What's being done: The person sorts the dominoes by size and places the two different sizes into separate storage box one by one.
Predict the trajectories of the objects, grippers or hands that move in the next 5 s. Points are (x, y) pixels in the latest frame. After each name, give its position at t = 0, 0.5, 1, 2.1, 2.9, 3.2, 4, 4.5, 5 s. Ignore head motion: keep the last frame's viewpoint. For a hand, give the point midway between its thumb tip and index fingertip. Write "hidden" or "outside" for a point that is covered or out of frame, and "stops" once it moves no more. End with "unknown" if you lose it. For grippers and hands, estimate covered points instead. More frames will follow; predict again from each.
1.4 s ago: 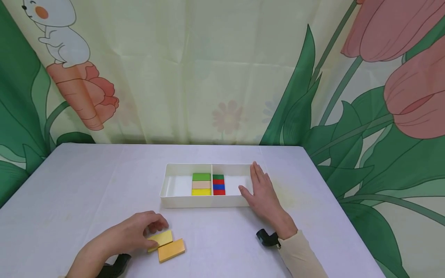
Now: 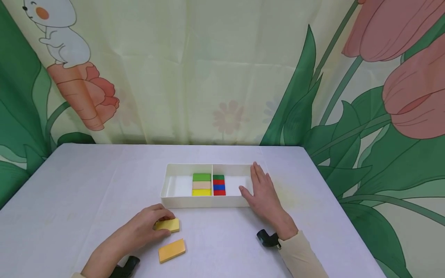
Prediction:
pale yellow domino: (167, 226) (169, 224) (174, 208) (183, 182) stops
left hand: (174, 231) (174, 228) (180, 212) (186, 185) (187, 182) (187, 182) (189, 182) (185, 194) (182, 209)

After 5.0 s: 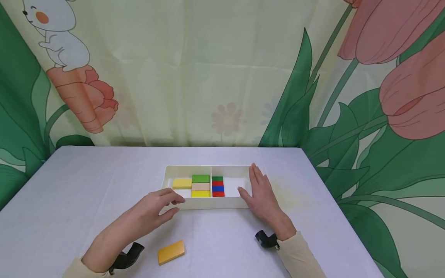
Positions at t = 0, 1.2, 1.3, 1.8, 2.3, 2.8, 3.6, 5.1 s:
orange domino: (171, 252) (172, 250) (172, 250) (174, 236) (176, 233) (177, 228) (180, 201) (182, 190)
left hand: (181, 210) (180, 255) (179, 256) (182, 240) (182, 238) (182, 231) (184, 205) (185, 193)

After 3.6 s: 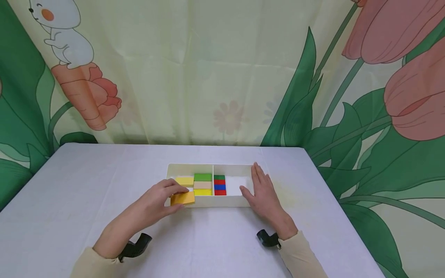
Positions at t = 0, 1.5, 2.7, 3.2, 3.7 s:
orange domino: (182, 198) (184, 189) stops
left hand: (186, 203) (187, 191) (187, 188) (188, 188) (189, 183)

